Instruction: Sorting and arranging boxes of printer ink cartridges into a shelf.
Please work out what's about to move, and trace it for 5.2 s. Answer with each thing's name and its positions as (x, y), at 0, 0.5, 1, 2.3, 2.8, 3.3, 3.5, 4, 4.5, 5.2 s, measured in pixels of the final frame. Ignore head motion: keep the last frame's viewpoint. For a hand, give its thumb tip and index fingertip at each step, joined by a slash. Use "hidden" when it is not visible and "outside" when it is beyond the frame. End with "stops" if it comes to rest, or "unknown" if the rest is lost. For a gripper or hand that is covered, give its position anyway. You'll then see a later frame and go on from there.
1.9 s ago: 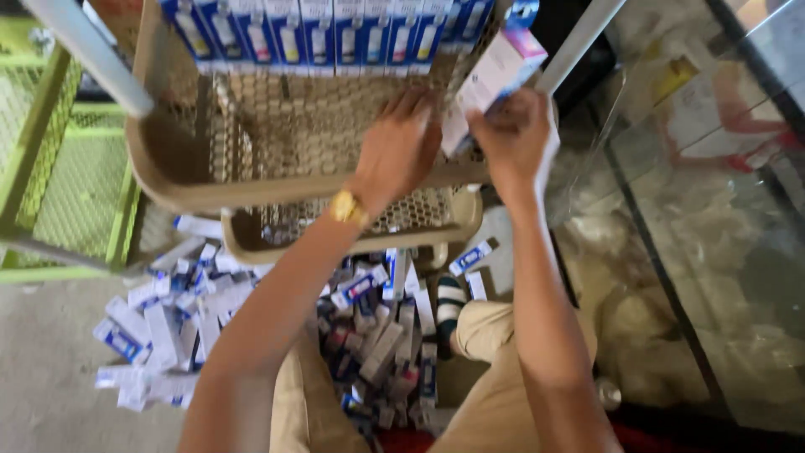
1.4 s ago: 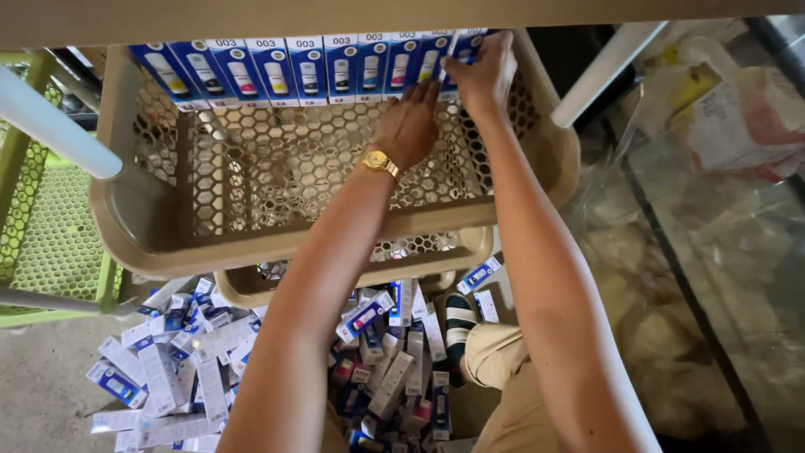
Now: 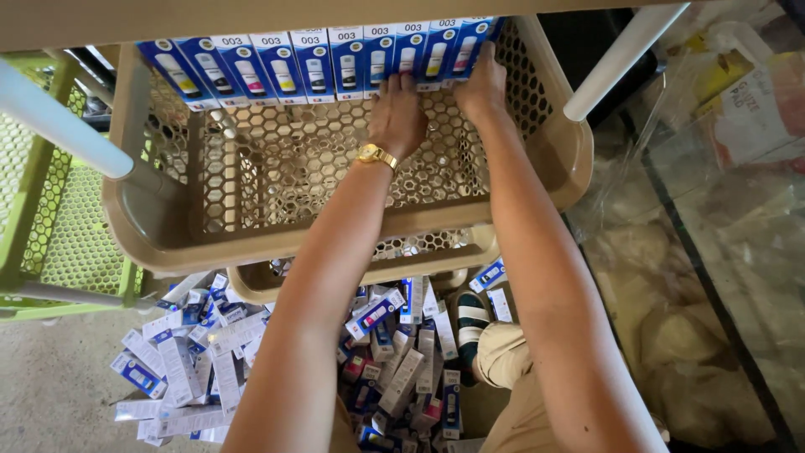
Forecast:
magenta Epson ink box: (468, 50) (474, 48) (484, 48) hidden hidden hidden hidden hidden (504, 50) (504, 50)
magenta Epson ink box: hidden hidden hidden hidden hidden (418, 340) (415, 339) (403, 326) (549, 154) (535, 51)
right hand: (457, 80)/(479, 50) (451, 80)/(481, 49) (463, 84)/(491, 60) (455, 293)/(450, 270) (441, 381)/(438, 360) (422, 360)/(427, 337) (419, 352)/(414, 331) (413, 343)/(424, 312) (533, 186)/(564, 164) (520, 47)/(555, 26)

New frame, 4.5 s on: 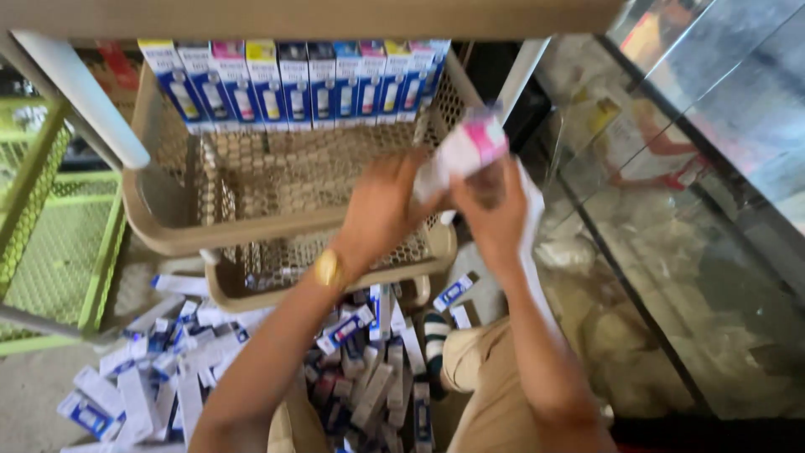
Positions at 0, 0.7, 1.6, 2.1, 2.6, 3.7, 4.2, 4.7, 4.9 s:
magenta Epson ink box: (463, 154) (457, 91) (455, 82) (449, 83) (448, 81) (448, 79) (452, 80) hidden hidden
left hand: (434, 198)/(422, 149) (408, 153)/(403, 114) (394, 148)/(383, 110) (369, 139)/(361, 107) (359, 142)/(349, 108) (360, 141)/(346, 102) (364, 142)/(349, 103) (393, 248)/(378, 224) (365, 244)/(354, 224)
right hand: (453, 180)/(476, 162) (445, 87)/(470, 70) (434, 111)/(443, 104) (412, 126)/(413, 110) (430, 118)/(430, 104) (432, 123)/(436, 112) (427, 132)/(421, 115) unknown

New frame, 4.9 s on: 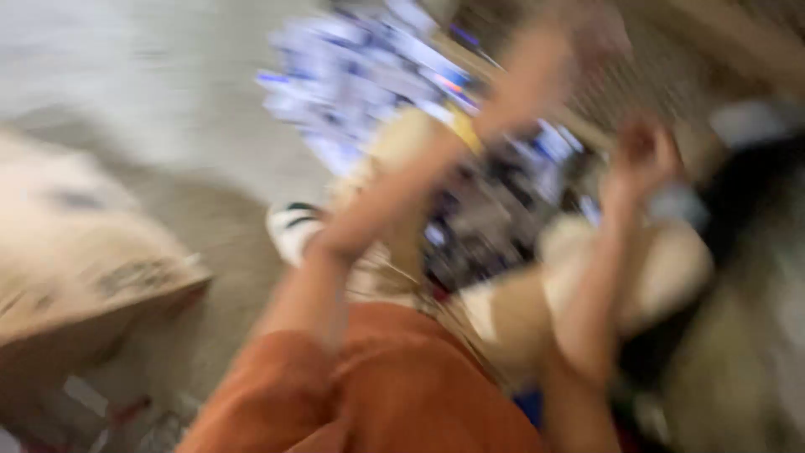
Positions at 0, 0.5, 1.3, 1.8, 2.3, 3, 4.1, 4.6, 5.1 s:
black Epson ink box: hidden (251, 268) (278, 232) (133, 179) outside (437, 25) outside outside outside
left hand: (601, 104)/(613, 73) (499, 101)/(509, 89) (308, 230)/(298, 235) (228, 181)/(205, 184) (402, 58)/(360, 11) (460, 56)/(469, 14) outside outside outside
right hand: (646, 126)/(644, 117) (511, 105)/(509, 93) (478, 173)/(473, 170) (468, 141)/(462, 137) (372, 3)/outside (482, 26)/(485, 5) outside outside outside

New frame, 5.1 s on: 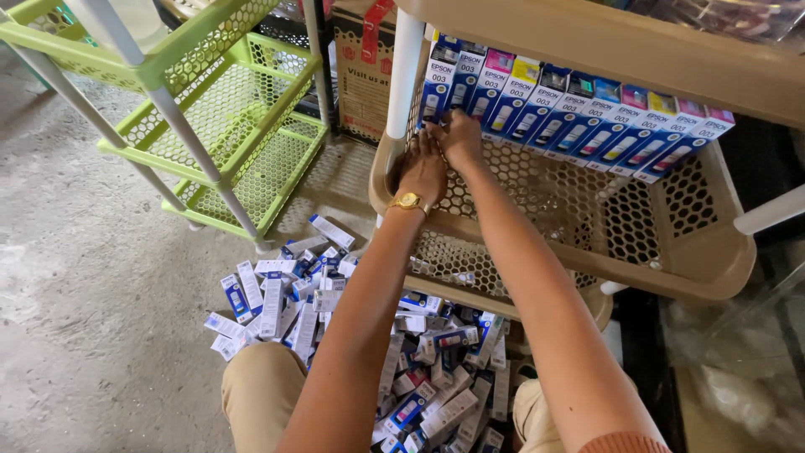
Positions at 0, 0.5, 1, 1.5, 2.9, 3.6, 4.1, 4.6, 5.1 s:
yellow Epson ink box: hidden hidden hidden hidden hidden hidden (327, 425) (349, 437) (346, 387)
left hand: (436, 163)/(427, 129) (435, 167)/(428, 130) (434, 163)/(427, 126) (434, 164)/(426, 125) (441, 162)/(445, 148) (381, 326)/(383, 315) (346, 406)/(323, 408) (339, 407)/(326, 415) (369, 382)/(325, 384)
right hand: (428, 124)/(444, 122) (429, 128)/(449, 111) (428, 126)/(446, 114) (426, 123)/(442, 128) (453, 111)/(459, 108) (442, 321)/(442, 309) (447, 395)/(446, 404) outside/(402, 436) outside

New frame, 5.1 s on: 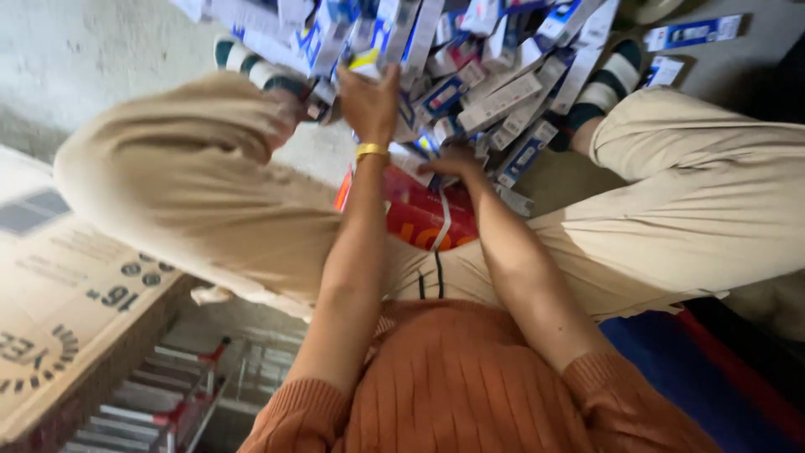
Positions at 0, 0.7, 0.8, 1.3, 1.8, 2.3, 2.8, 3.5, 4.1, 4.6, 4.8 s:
white and blue ink box: hidden hidden hidden hidden (624, 143) (624, 143) (624, 143) (624, 143) (577, 169) (546, 64) (589, 76)
white and blue ink box: hidden hidden (538, 151) (564, 138) (572, 127) (583, 113) hidden hidden hidden hidden hidden
left hand: (399, 65)/(338, 64) (355, 92)/(326, 81) (349, 83)/(321, 76) (474, 36)/outside (462, 123)/(453, 106) (463, 142)/(459, 146) (479, 166)/(476, 169) (481, 174)/(472, 158) (506, 151)/(472, 140) (319, 1)/outside (282, 56)/(286, 65)
right hand: (421, 174)/(443, 155) (518, 87)/(519, 72) (543, 86)/(557, 84) (545, 131)/(553, 144) (553, 133)/(559, 130) (625, 118)/(613, 121) (526, 191)/(540, 193) (522, 198)/(534, 202) (578, 150)/(562, 169) (519, 79)/(517, 69) (486, 97)/(484, 87)

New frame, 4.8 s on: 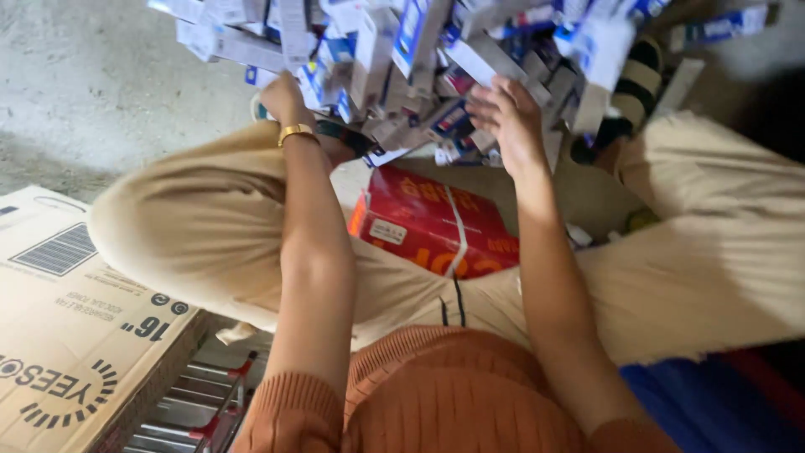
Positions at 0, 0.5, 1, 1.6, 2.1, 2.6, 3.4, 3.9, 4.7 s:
cyan Epson ink box: hidden hidden (256, 46) outside hidden hidden hidden hidden hidden
left hand: (287, 68)/(291, 76) (306, 75)/(282, 100) (282, 52)/(240, 70) outside unknown
right hand: (497, 89)/(493, 79) (387, 129)/(398, 133) (373, 100)/(384, 100) (456, 49)/outside unknown

